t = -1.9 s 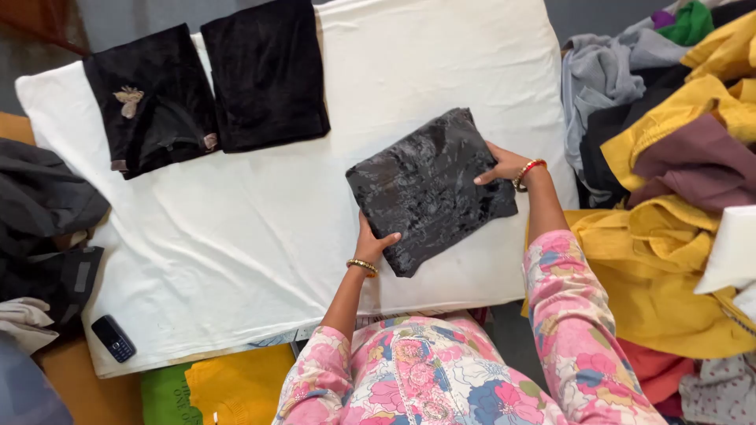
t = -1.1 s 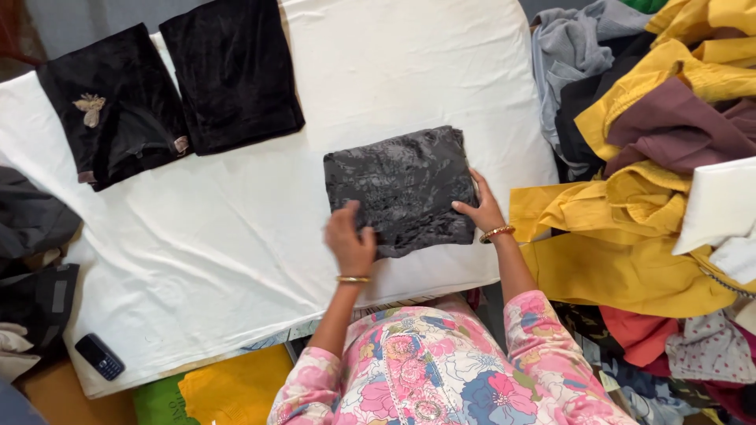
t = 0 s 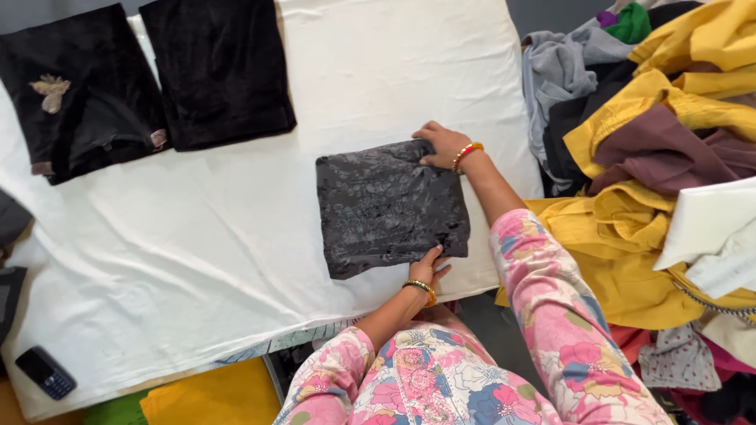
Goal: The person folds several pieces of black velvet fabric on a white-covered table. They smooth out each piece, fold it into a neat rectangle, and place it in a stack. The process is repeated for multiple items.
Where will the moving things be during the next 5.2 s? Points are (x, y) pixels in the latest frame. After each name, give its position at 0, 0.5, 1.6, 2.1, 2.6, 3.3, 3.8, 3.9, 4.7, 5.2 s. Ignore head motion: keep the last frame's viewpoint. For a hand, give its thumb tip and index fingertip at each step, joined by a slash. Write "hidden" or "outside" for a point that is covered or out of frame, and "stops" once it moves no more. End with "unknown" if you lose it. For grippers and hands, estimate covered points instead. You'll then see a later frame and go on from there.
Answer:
folded grey patterned velvet cloth: (392, 208) (404, 240) (378, 167) (378, 175) (378, 164) (281, 159) (239, 81) (237, 76) (230, 66) (230, 66)
left hand: (438, 247)/(443, 250) (386, 283)/(389, 288) (350, 215)/(333, 203) (349, 224)/(324, 205) (349, 213)/(333, 204) (210, 166)/(229, 162) (219, 143)/(211, 138) (219, 139)/(212, 136) (246, 211)/(225, 198) (231, 334)/(201, 327)
right hand: (422, 164)/(413, 136) (459, 219)/(456, 213) (429, 196)/(430, 191) (432, 205)/(429, 201) (425, 204)/(423, 193) (379, 136)/(365, 122) (309, 125)/(311, 110) (311, 122)/(313, 106) (348, 185)/(351, 170) (367, 214)/(364, 207)

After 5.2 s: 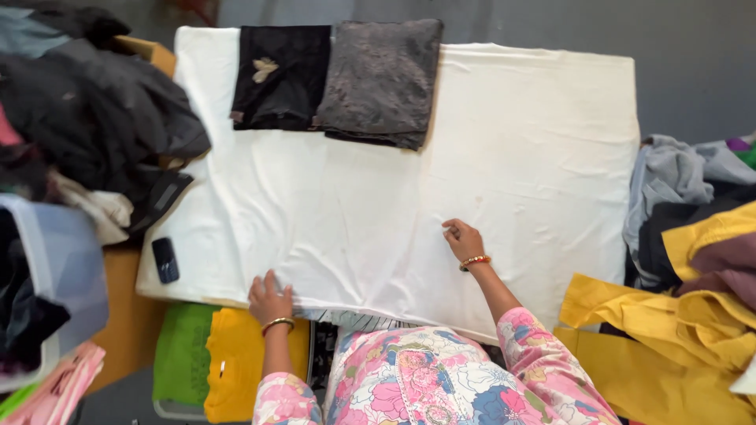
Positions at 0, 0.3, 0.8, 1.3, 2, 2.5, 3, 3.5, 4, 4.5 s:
long black velvet garment: hidden hidden outside outside (484, 179) (494, 187) (498, 192) (494, 185) (474, 197) (469, 200)
left hand: (290, 287)/(271, 270) (262, 311)/(251, 300) outside outside (449, 289)/(457, 268) (331, 264)/(301, 243) (271, 268)/(243, 261) (359, 233)/(366, 229) (402, 258)/(424, 233) (383, 275)/(415, 245)
right hand: (445, 231)/(444, 224) (449, 238)/(446, 231) (466, 233)/(469, 229) (450, 239)/(452, 234) (526, 223)/(520, 214) (561, 230)/(560, 223) (496, 244)/(502, 226) (459, 240)/(449, 234) (460, 238)/(449, 220) (503, 251)/(504, 235)

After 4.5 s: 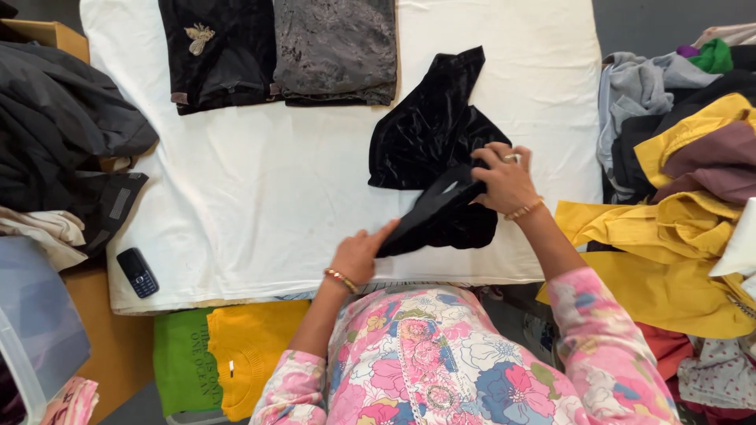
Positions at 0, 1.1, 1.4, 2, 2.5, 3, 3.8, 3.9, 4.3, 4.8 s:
long black velvet garment: (437, 159) (685, 38) (369, 120) (364, 112) (363, 110) (365, 103) (361, 108) (360, 112) (392, 121) (388, 122)
right hand: (480, 206)/(478, 190) outside (410, 268)/(375, 268) (421, 196)/(416, 180) (426, 161)/(435, 149) (465, 134)/(481, 121) (456, 100)/(459, 91) (489, 75)/(490, 62) (506, 111)/(520, 92) (355, 245)/(341, 226)

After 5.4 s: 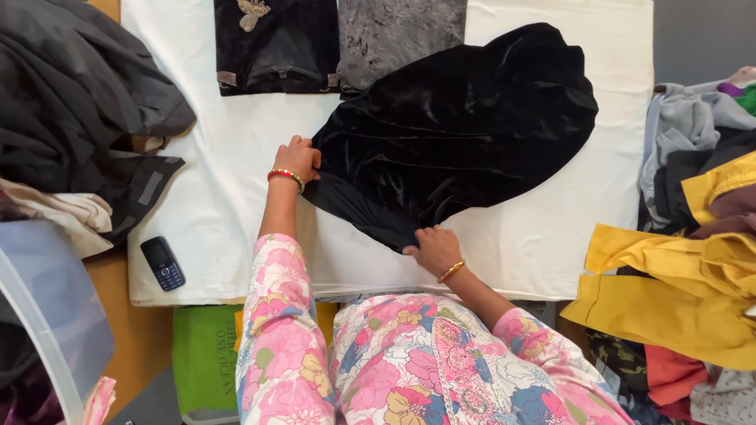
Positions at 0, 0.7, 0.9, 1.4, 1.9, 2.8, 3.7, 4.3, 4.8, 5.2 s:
long black velvet garment: (451, 136) (454, 128) (456, 125) (446, 135) (448, 138) (487, 131) (301, 224) (310, 157) (388, 98) (363, 193)
left hand: (317, 174)/(317, 163) (305, 135)/(312, 129) (302, 147)/(305, 130) (275, 168)/(278, 170) (320, 181)/(286, 152) (381, 217)/(373, 199) (89, 338)/(21, 349) outside (5, 59)/(7, 52) (70, 187)/(63, 186)
right hand: (407, 251)/(420, 240) (450, 215)/(455, 212) (446, 218)/(458, 214) (402, 262)/(390, 261) (396, 270)/(387, 268) (392, 224)/(397, 213) (469, 175)/(458, 156) (567, 94)/(569, 87) (661, 183)/(656, 175) (521, 259)/(519, 251)

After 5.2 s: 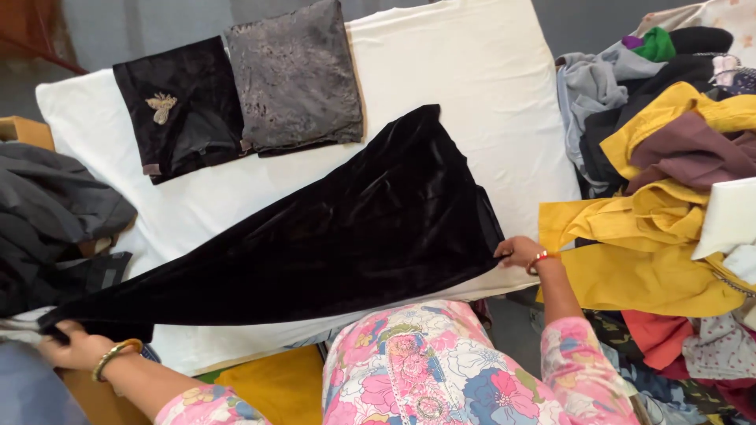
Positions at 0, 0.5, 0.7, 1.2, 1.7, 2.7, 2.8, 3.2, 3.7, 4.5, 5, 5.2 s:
long black velvet garment: (331, 242) (315, 258) (313, 264) (328, 284) (330, 280) (331, 283) (330, 280) (357, 239) (348, 170) (363, 229) (365, 222) (372, 223)
left hand: (55, 320)/(49, 320) (57, 355)/(50, 353) (61, 367)/(49, 363) (75, 360)/(61, 357) (78, 353)/(66, 352) unknown
right hand: (501, 260)/(497, 252) (422, 123)/(416, 119) (421, 130)/(408, 126) (511, 251)/(505, 253) (500, 239)/(508, 232) (515, 263)/(511, 252) (527, 246)/(524, 241) (622, 177)/(621, 170) (624, 148)/(624, 148) (521, 208)/(537, 192) (531, 194)/(546, 189) (553, 178)/(565, 175)

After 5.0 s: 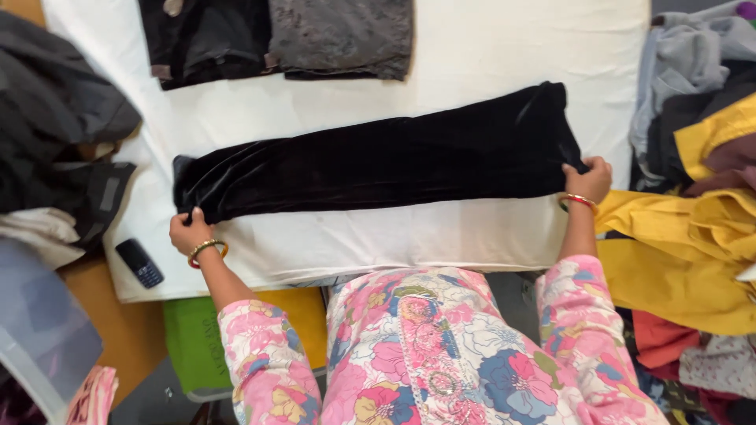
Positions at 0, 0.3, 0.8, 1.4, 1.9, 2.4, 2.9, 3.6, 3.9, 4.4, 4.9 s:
long black velvet garment: (378, 163) (386, 166) (366, 141) (365, 129) (365, 117) (382, 112) (384, 152) (376, 164) (376, 164) (376, 164) (370, 162)
left hand: (196, 207)/(189, 217) (137, 207)/(147, 207) (49, 127)/(78, 124) (166, 209)/(147, 204) (201, 192)/(189, 203) (176, 192)/(159, 193) (198, 240)/(191, 237) (222, 206)/(200, 197) (220, 231)/(203, 215) (201, 223)/(188, 214) (232, 224)/(216, 218)
right hand: (566, 166)/(583, 163) (595, 152)/(611, 152) (659, 1)/outside (563, 157)/(573, 146) (542, 191)/(561, 187) (617, 168)/(632, 163) (611, 208)/(625, 210) (559, 166)/(571, 151) (559, 158)/(577, 138) (551, 138)/(582, 116) (560, 124)/(582, 105)

